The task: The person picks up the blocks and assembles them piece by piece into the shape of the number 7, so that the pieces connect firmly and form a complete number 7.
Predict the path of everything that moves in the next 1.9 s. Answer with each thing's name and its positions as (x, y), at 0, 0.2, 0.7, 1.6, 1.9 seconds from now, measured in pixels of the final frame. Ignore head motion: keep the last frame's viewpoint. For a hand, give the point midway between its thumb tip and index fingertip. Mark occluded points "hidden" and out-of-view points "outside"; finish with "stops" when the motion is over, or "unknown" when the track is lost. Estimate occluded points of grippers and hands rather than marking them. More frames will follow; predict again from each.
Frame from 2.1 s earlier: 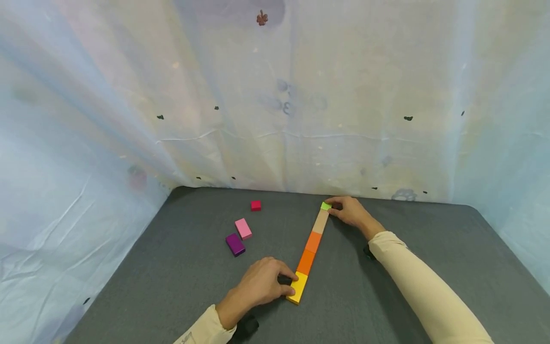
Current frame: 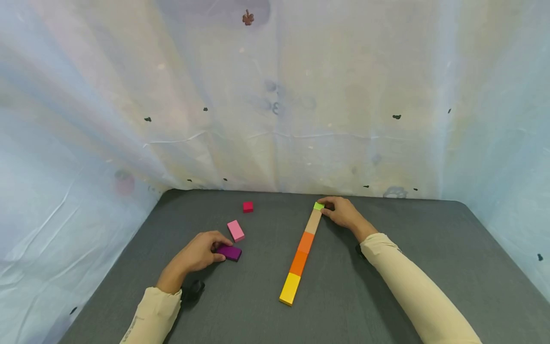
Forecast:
purple rectangular block: (229, 252) (229, 252) (229, 252) (234, 246) (243, 234)
left hand: (224, 254) (224, 254) (224, 254) (230, 248) (239, 238)

